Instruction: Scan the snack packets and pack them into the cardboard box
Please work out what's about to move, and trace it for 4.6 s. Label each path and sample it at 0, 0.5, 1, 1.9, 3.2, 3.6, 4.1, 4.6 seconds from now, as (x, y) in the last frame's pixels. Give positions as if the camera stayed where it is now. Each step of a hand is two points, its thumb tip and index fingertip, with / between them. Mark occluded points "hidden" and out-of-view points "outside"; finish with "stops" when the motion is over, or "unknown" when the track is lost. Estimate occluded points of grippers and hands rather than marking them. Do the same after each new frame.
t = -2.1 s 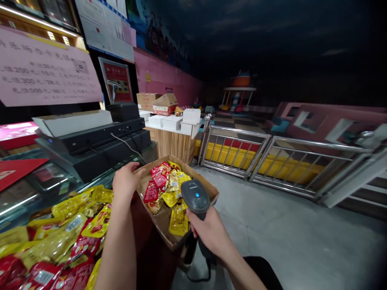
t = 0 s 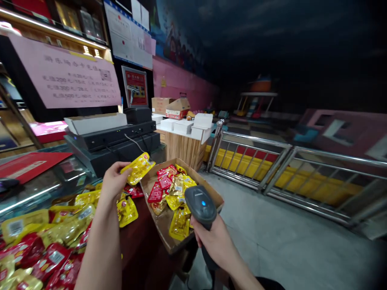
gray handheld barcode scanner: (202, 209) (214, 201) (201, 197) (203, 202) (193, 203) (197, 200) stops
long yellow snack packet: (138, 168) (192, 177) (184, 179) (181, 182) (167, 207) stops
yellow snack packet: hidden (94, 199) (94, 199) (94, 199) (131, 178) (183, 180) (183, 185) (182, 186)
left hand: (132, 168)/(131, 165) (192, 182)/(188, 176) (190, 185)/(188, 179) (185, 184)/(183, 177) (134, 177)/(129, 174) (185, 185)/(181, 183) (184, 189)/(183, 189) (185, 189)/(184, 187)
right hand: (187, 216)/(194, 221) (199, 206)/(203, 207) (191, 204)/(192, 206) (190, 209)/(195, 210) (181, 212)/(187, 217) (185, 209)/(191, 214) stops

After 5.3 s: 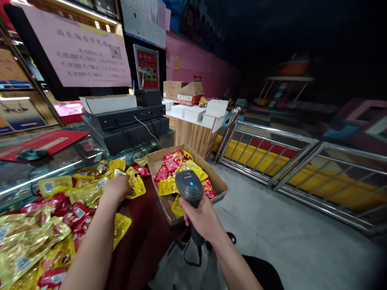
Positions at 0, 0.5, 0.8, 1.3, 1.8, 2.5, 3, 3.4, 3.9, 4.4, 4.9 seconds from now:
gray handheld barcode scanner: (190, 190) (204, 184) (212, 179) (215, 182) (216, 180) (212, 181) (191, 185) (194, 186) (209, 191) (223, 195) (223, 193)
yellow snack packet with red picture: (123, 182) (152, 167) (198, 161) (214, 162) (215, 162) hidden hidden hidden hidden hidden hidden
yellow snack packet: (137, 185) (137, 185) hidden hidden hidden hidden (138, 188) (137, 187) (168, 168) (202, 170) (202, 169)
left hand: (132, 192)/(130, 180) (156, 169)/(152, 169) (195, 171)/(188, 168) (204, 173)/(202, 166) (204, 173)/(203, 165) (184, 164)/(179, 154) (140, 182)/(133, 178) (139, 185)/(130, 175) (174, 172)/(167, 164) (210, 177)/(202, 168) (207, 177)/(204, 172)
right hand: (177, 198)/(185, 204) (192, 191)/(197, 195) (201, 186)/(205, 188) (203, 188)/(206, 191) (204, 186)/(207, 190) (199, 189)/(203, 190) (179, 194)/(183, 195) (181, 195)/(187, 197) (197, 200)/(202, 201) (211, 204)/(214, 204) (211, 202)/(214, 200)

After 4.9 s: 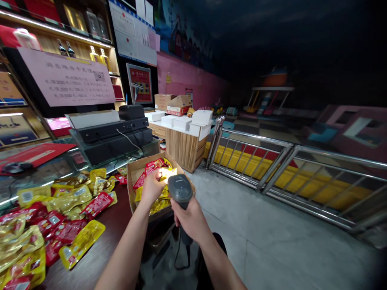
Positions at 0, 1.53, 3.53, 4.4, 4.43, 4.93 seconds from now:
gray handheld barcode scanner: (180, 193) (161, 206) (172, 177) (156, 190) (157, 190) (165, 188)
long yellow snack packet: (82, 243) (98, 226) (156, 186) hidden hidden hidden
red snack packet: (98, 205) (98, 205) (98, 205) (101, 198) (102, 197) (132, 165)
left hand: (172, 180)/(171, 176) (104, 216)/(104, 214) (162, 170)/(159, 165) (101, 200)/(98, 192) (102, 200)/(98, 193) (140, 166)/(136, 166)
right hand: (168, 200)/(173, 199) (148, 214)/(154, 217) (158, 183)/(162, 183) (143, 197)/(150, 199) (144, 197)/(151, 199) (154, 195)/(159, 197)

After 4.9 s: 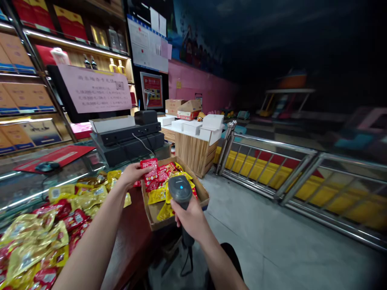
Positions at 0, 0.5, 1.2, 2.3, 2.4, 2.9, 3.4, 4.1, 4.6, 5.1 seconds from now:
gray handheld barcode scanner: (180, 193) (187, 197) (186, 196) (162, 200) (162, 200) (168, 200) (170, 201) (177, 192) (190, 188) (191, 187)
red snack packet: (149, 169) (181, 165) (180, 165) (191, 191) stops
pale gold snack packet: hidden (113, 207) (113, 207) (109, 206) (110, 206) (109, 201) (108, 202) (162, 167) (182, 166) (182, 167)
left hand: (156, 170)/(151, 170) (187, 164)/(182, 163) (187, 163)/(182, 163) (120, 204)/(121, 195) (119, 205)/(121, 195) (117, 203)/(117, 191) (117, 206)/(115, 199) (160, 174)/(164, 161) (179, 172)/(181, 161) (178, 173)/(181, 162)
right hand: (169, 199)/(173, 201) (175, 203)/(180, 202) (175, 202)/(179, 201) (151, 207)/(156, 210) (151, 207)/(156, 210) (157, 208)/(164, 210) (160, 210)/(165, 212) (165, 199)/(169, 197) (178, 194)/(182, 191) (179, 192)/(183, 191)

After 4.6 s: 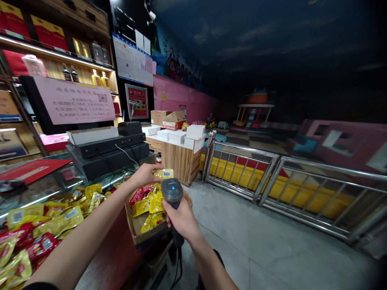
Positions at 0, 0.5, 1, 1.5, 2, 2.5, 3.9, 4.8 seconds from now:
gray handheld barcode scanner: (172, 194) (173, 194) (159, 202) (152, 208) (157, 206) (165, 202) (167, 198) (130, 213)
pale gold snack packet: (165, 173) (165, 174) (134, 192) stops
small crinkled gold snack packet: hidden hidden hidden (101, 199) (102, 198) (151, 179) (156, 182) hidden
left hand: (162, 180)/(165, 170) (162, 181)/(165, 170) (129, 189)/(130, 180) (102, 200)/(94, 195) (107, 200)/(99, 199) (160, 186)/(156, 180) (163, 185)/(159, 178) (69, 222)/(67, 213)
right hand: (161, 201)/(166, 197) (162, 199)/(166, 198) (146, 209)/(152, 211) (139, 215)/(147, 221) (144, 214)/(153, 218) (152, 209)/(158, 209) (155, 205)/(160, 204) (117, 222)/(125, 227)

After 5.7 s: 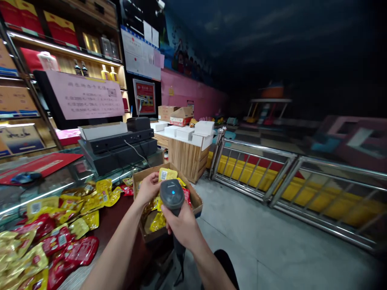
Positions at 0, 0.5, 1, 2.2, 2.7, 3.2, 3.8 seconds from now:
gray handheld barcode scanner: (172, 198) (177, 197) (178, 198) (126, 221) (147, 210) (178, 205) (179, 204)
gold snack packet with barcode: (167, 176) (173, 175) (171, 173) (146, 197) hidden hidden hidden
red snack packet: (80, 252) (80, 252) (80, 252) (82, 250) (118, 201) (166, 174) hidden
left hand: (170, 183)/(165, 178) (176, 182)/(171, 175) (176, 179)/(169, 174) (77, 251)/(92, 236) (127, 198)/(116, 197) (168, 167)/(162, 170) unknown
right hand: (161, 206)/(165, 208) (166, 205)/(169, 205) (166, 204)/(169, 203) (110, 235)/(120, 235) (133, 221)/(140, 222) (165, 212)/(171, 213) (169, 210)/(173, 209)

